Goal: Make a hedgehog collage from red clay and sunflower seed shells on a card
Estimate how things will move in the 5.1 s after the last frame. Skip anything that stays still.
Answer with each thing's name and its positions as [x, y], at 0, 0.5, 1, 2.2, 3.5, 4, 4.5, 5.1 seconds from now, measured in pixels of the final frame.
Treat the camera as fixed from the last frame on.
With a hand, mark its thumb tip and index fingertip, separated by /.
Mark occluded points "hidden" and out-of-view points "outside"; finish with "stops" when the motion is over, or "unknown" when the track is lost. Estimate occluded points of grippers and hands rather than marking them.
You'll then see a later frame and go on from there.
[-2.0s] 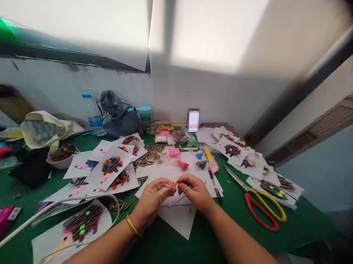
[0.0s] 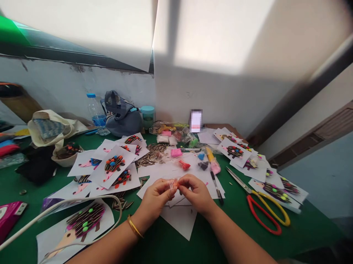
left hand: [177, 188]/[180, 187] [173, 193]/[180, 187] [175, 192]/[181, 187] [172, 184]/[172, 188] [172, 183]/[169, 186] [170, 181]/[169, 185] [170, 181]/[172, 183] [175, 186]/[171, 183]
right hand: [179, 186]/[178, 186] [172, 192]/[180, 191] [177, 187]/[177, 193] [181, 186]/[180, 192] [178, 191]/[175, 186] [183, 185]/[178, 183] [180, 186]/[179, 181] [178, 191]/[179, 186]

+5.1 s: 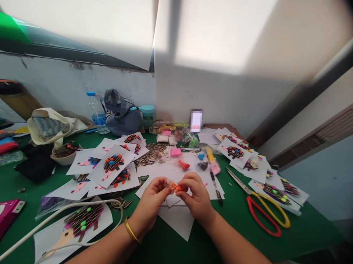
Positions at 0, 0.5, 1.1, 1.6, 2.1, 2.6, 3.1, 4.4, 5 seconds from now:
red-orange clay lump: [176, 188] [171, 184] [172, 189] [174, 191] [169, 196] [167, 196] [170, 194] [175, 188] [186, 178]
small clear plastic clay wrapper: [173, 187] [169, 184] [170, 188] [173, 191] [171, 194] [169, 194] [169, 195] [172, 190] [176, 184]
left hand: [174, 186]/[170, 183] [173, 184]/[168, 182] [175, 190]/[169, 182] [173, 187]/[174, 188] [171, 190]/[174, 195] [167, 180]/[169, 200] [168, 183]/[170, 196] [172, 184]/[178, 192] [176, 188]/[180, 185]
right hand: [177, 192]/[178, 186] [188, 179]/[185, 176] [179, 189]/[173, 186] [182, 189]/[177, 190] [179, 190]/[179, 194] [181, 188]/[176, 185] [176, 188]/[174, 188] [180, 188]/[174, 183] [188, 180]/[182, 177]

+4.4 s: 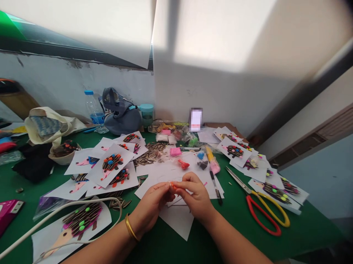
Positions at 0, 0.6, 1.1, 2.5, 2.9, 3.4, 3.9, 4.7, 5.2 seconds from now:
red-orange clay lump: [174, 188] [185, 177] [179, 186] hidden [218, 166] hidden hidden hidden hidden
small clear plastic clay wrapper: [171, 190] [175, 184] [171, 186] [178, 179] hidden hidden hidden hidden hidden
plastic packet of red clay: [184, 165] [184, 165] [184, 165] [184, 165] [184, 165] hidden hidden [177, 173] [182, 173]
left hand: [171, 183]/[177, 191] [175, 187]/[179, 185] [174, 189]/[175, 181] [180, 183]/[177, 178] [178, 181]/[178, 177] [164, 167]/[185, 163] [179, 174]/[177, 168] [173, 170]/[175, 171] [175, 173]/[171, 173]
right hand: [179, 188]/[173, 183] [187, 180]/[181, 177] [180, 191]/[176, 185] [180, 180]/[180, 175] [226, 157]/[221, 157] [162, 192]/[162, 165] [172, 177]/[174, 157] [184, 177]/[179, 168] [186, 173]/[186, 169]

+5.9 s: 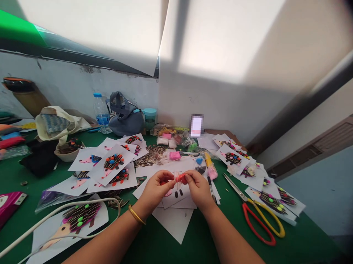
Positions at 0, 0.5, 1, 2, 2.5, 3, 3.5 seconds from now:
red-orange clay lump: hidden hidden hidden hidden hidden [162, 174] [165, 184]
plastic packet of red clay: [180, 178] [180, 177] [175, 181] [170, 180] [170, 179] [186, 173] [185, 161]
left hand: [177, 182]/[173, 178] [175, 179]/[173, 177] [178, 185]/[177, 185] [176, 184]/[173, 187] [177, 181]/[173, 183] [168, 174]/[167, 166] [172, 173]/[170, 173]
right hand: [186, 175]/[183, 178] [181, 181]/[178, 175] [181, 181]/[178, 185] [176, 186]/[176, 192] [176, 184]/[174, 185] [185, 175]/[186, 173] [197, 164]/[196, 152]

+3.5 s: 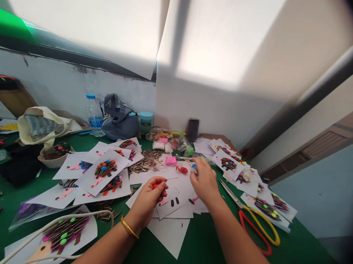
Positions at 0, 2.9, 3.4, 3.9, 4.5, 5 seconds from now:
red-orange clay lump: [162, 193] hidden hidden hidden hidden [171, 200]
left hand: [168, 181]/[166, 180] [141, 174]/[166, 167] [148, 178]/[170, 173] [163, 189]/[165, 172] [158, 183]/[174, 175] [172, 192]/[182, 182]
right hand: [194, 170]/[193, 158] [132, 240]/[130, 199] outside/[118, 222] outside/[121, 210] [146, 220]/[147, 182] [160, 213]/[160, 176]

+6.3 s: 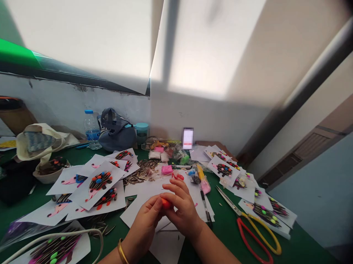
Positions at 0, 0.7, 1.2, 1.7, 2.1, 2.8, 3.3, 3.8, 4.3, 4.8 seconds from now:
left hand: [163, 198]/[171, 196] [164, 198]/[168, 205] [165, 199]/[171, 203] [166, 200]/[169, 205] [165, 199]/[171, 200] [163, 196]/[161, 185] [164, 199]/[166, 198] [165, 201]/[167, 198] [166, 204]/[163, 186] [162, 199]/[165, 195]
right hand: [164, 205]/[160, 197] [161, 212]/[162, 191] [161, 212]/[161, 192] [163, 209]/[162, 190] [166, 206]/[161, 196] [167, 200]/[163, 198] [162, 211]/[160, 194] [164, 206]/[158, 202] [163, 203]/[159, 200] [162, 204]/[157, 199]

